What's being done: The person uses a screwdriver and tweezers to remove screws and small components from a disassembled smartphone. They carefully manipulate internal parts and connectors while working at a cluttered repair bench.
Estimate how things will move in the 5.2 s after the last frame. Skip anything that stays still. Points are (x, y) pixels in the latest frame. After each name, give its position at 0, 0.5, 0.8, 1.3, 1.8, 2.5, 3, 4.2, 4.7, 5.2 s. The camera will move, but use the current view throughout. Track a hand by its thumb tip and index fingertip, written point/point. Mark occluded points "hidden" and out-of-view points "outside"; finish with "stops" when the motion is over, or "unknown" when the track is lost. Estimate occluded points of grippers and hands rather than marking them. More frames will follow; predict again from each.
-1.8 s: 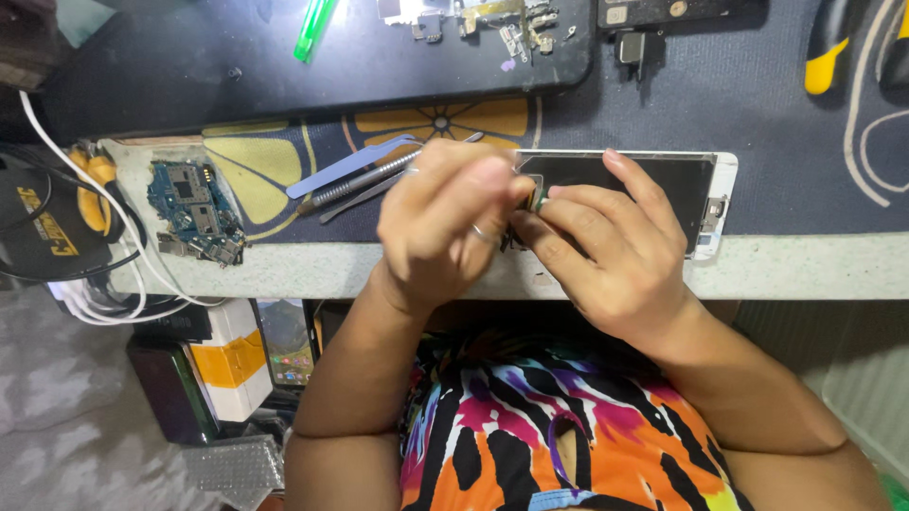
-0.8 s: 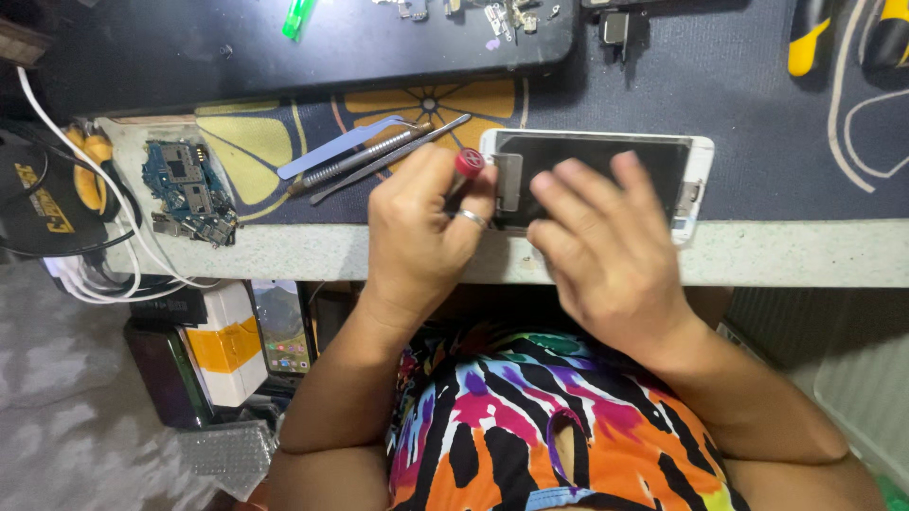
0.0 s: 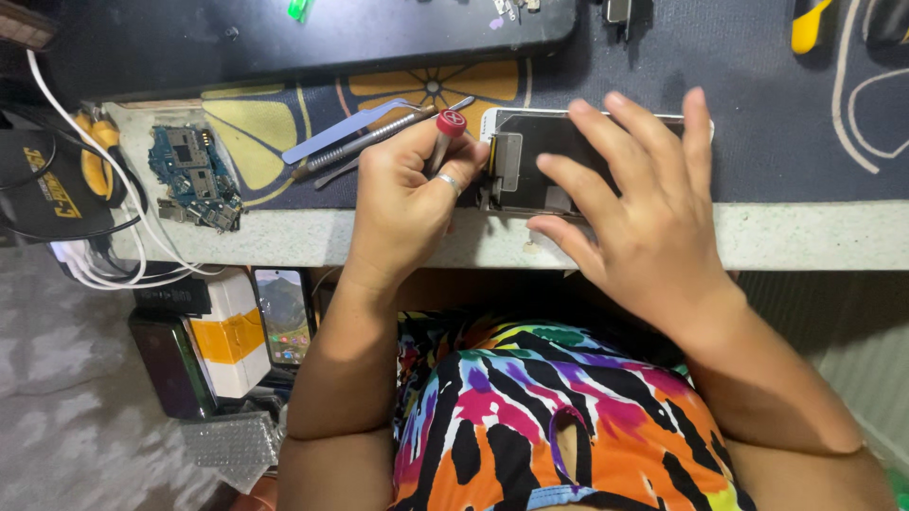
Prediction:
red-capped precision screwdriver: (443, 142) (464, 149) (473, 157) (344, 186) (405, 203) (430, 227) (412, 250) (427, 232) (457, 251) (445, 250)
left hand: (477, 149)/(473, 165) (501, 160)/(493, 157) (507, 168)/(492, 160) (333, 199)/(394, 162) (421, 211)/(413, 176) (464, 218)/(444, 208) (435, 261)/(414, 238) (432, 251)/(422, 232) (481, 264)/(461, 251) (474, 242)/(450, 232)
right hand: (534, 222)/(551, 159) (523, 211)/(539, 112) (523, 205)/(535, 115) (509, 197)/(530, 129) (531, 207)/(502, 191) (548, 203)/(529, 187) (538, 228)/(498, 204) (547, 208)/(512, 174) (537, 200)/(526, 167) (538, 203)/(523, 176)

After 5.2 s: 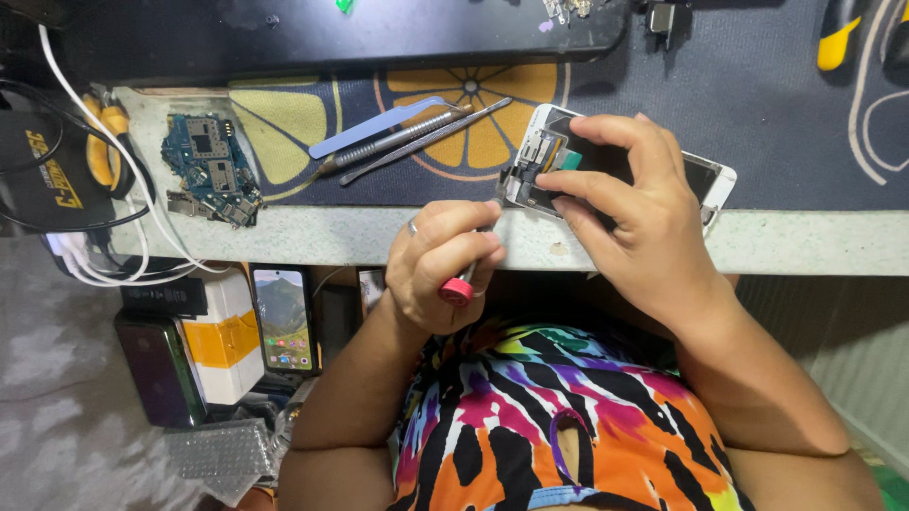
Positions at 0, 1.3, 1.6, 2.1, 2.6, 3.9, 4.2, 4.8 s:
white smartphone screen assembly: (619, 180) (623, 183) (621, 186) (630, 192) (632, 196) (651, 169) (638, 189) (642, 172)
red-capped precision screwdriver: (477, 251) (471, 255) (468, 253) (446, 205) (478, 183) (557, 136) (538, 151) (527, 133)
left hand: (505, 244)/(485, 233) (502, 246)/(477, 239) (499, 246)/(474, 237) (475, 211)/(392, 196) (514, 188)/(486, 170) (579, 163)/(611, 130) (560, 179)/(584, 153) (530, 161)/(563, 127)
right hand: (561, 208)/(550, 180) (538, 189)/(552, 177) (538, 194)/(564, 151) (542, 199)/(558, 156) (545, 212)/(533, 184) (604, 149)/(606, 124) (590, 140)/(584, 125) (579, 149)/(579, 122)

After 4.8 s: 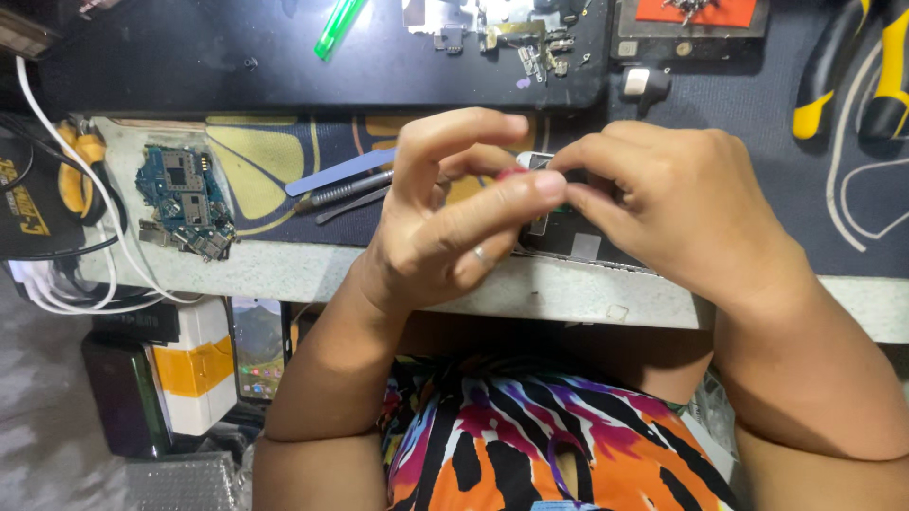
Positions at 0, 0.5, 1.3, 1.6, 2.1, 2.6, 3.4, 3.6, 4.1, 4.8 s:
red-capped precision screwdriver: (514, 180) (513, 179) (499, 182) (486, 182) (469, 193) (472, 197) (497, 198) (506, 205) (491, 186) (506, 194)
left hand: (518, 204)/(546, 178) (515, 216)/(542, 186) (513, 201)/(535, 173) (510, 190)/(509, 169) (515, 196)/(476, 174) (518, 209)/(467, 181) (529, 202)/(535, 181) (532, 209)/(542, 196) (532, 194)/(521, 167) (533, 196)/(546, 182)
right hand: (564, 192)/(564, 167) (568, 187)/(568, 161) (530, 212)/(548, 190) (527, 215)/(540, 188) (527, 214)/(530, 188) (529, 211)/(533, 191) (539, 217)/(539, 188) (539, 214)/(542, 189) (531, 212)/(546, 182) (542, 210)/(544, 175)

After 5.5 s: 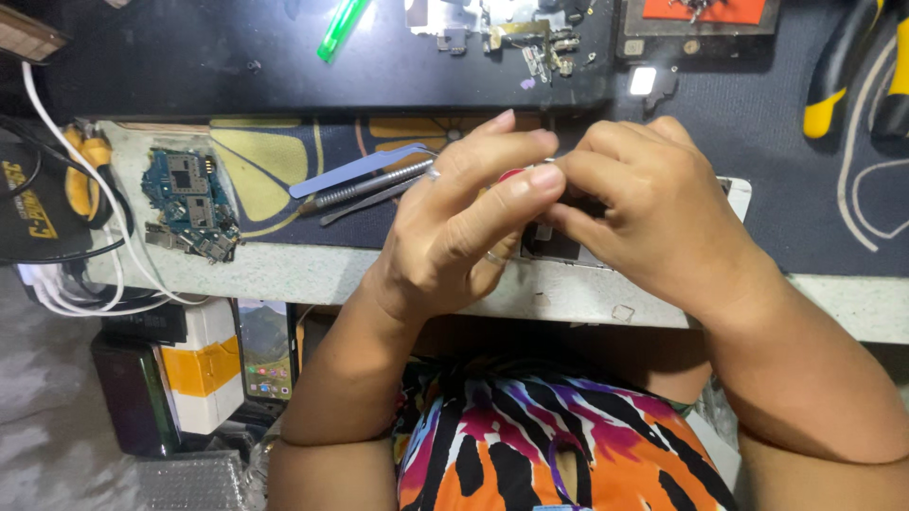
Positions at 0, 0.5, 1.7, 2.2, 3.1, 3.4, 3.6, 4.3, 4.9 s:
red-capped precision screwdriver: (514, 177) (539, 194) (527, 194) (523, 182) (485, 177) (481, 193) (485, 205) (490, 213) (493, 221)
left hand: (558, 199)/(571, 174) (560, 209)/(583, 184) (547, 210)/(566, 193) (539, 203)/(562, 176) (524, 183)/(491, 155) (527, 202)/(479, 177) (518, 205)/(492, 191) (521, 218)/(529, 198) (528, 226)/(535, 208)
right hand: (548, 212)/(558, 184) (553, 203)/(550, 181) (544, 210)/(537, 173) (549, 203)/(546, 167) (539, 211)/(542, 166) (541, 204)/(535, 179) (542, 208)/(537, 190) (552, 251)/(540, 231) (556, 246)/(544, 225)

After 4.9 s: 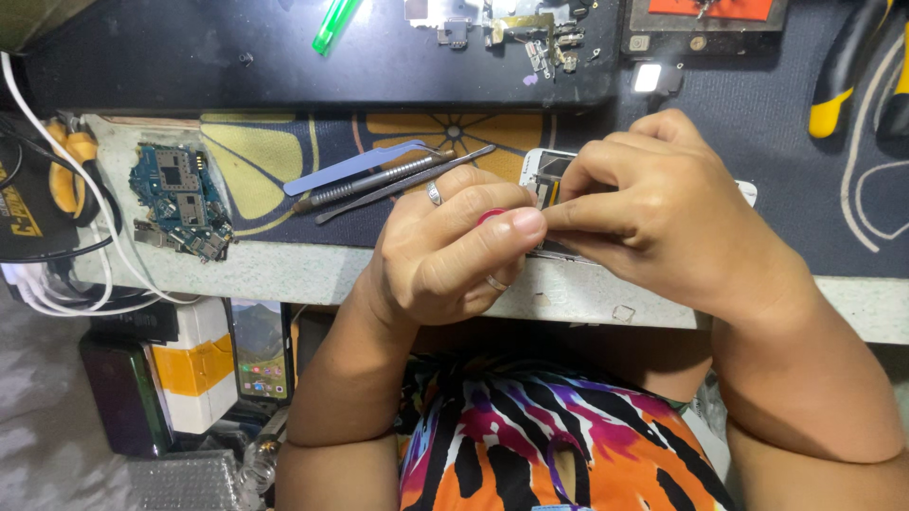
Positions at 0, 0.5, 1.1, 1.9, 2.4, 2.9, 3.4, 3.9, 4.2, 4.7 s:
red-capped precision screwdriver: (497, 217) (519, 215) (517, 206) (504, 200) (476, 205) (455, 226) (427, 204) (434, 204) (430, 205) (428, 209)
left hand: (532, 223)/(542, 204) (529, 223)/(560, 208) (532, 226)/(549, 211) (528, 223)/(542, 196) (518, 205)/(476, 195) (495, 225)/(412, 220) (468, 198)/(358, 189) (476, 202)/(379, 183) (475, 201)/(368, 186) (473, 202)/(366, 188)
right hand: (558, 242)/(547, 221) (556, 232)/(565, 213) (560, 210)/(554, 187) (547, 212)/(544, 191) (542, 212)/(535, 190) (545, 205)/(549, 190) (618, 91)/(618, 85) (603, 94)/(606, 80) (611, 99)/(609, 76) (638, 81)/(628, 64)

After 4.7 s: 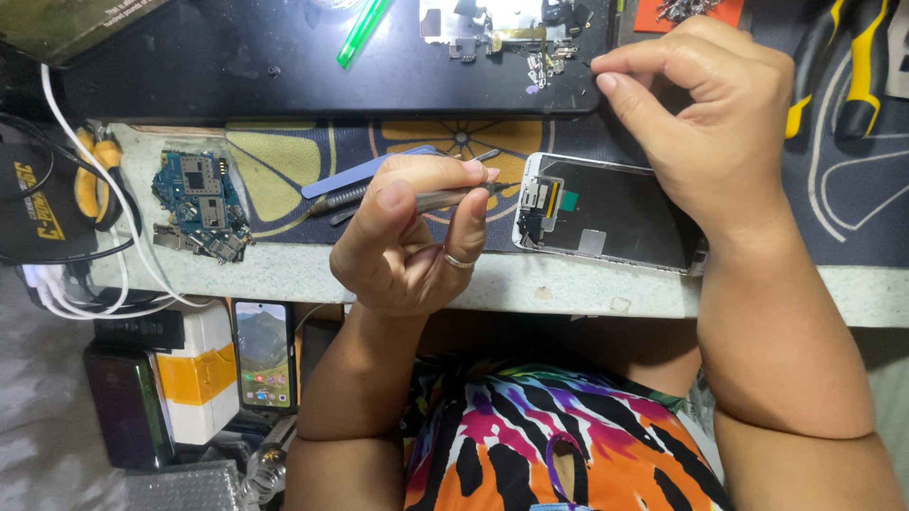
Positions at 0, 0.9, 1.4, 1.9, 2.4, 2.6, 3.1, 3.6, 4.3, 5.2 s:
red-capped precision screwdriver: (442, 197) (448, 196) (444, 194) (480, 201) (467, 201) (466, 204) (427, 204) (502, 259) (510, 229) (517, 260)
left hand: (479, 196)/(393, 172) (486, 197)/(404, 168) (484, 195)/(400, 170) (516, 202)/(477, 189) (513, 203)/(468, 185) (503, 203)/(456, 186) (464, 202)/(387, 165) (521, 238)/(513, 214) (508, 238)/(508, 188) (497, 244)/(532, 208)
right hand: (622, 91)/(613, 75) (598, 111)/(591, 95) (626, 92)/(628, 83) (543, 211)/(530, 175) (530, 213)/(537, 178) (542, 211)/(544, 174) (545, 226)/(544, 195) (546, 209)/(552, 187) (561, 200)/(554, 172) (545, 199)/(516, 180)

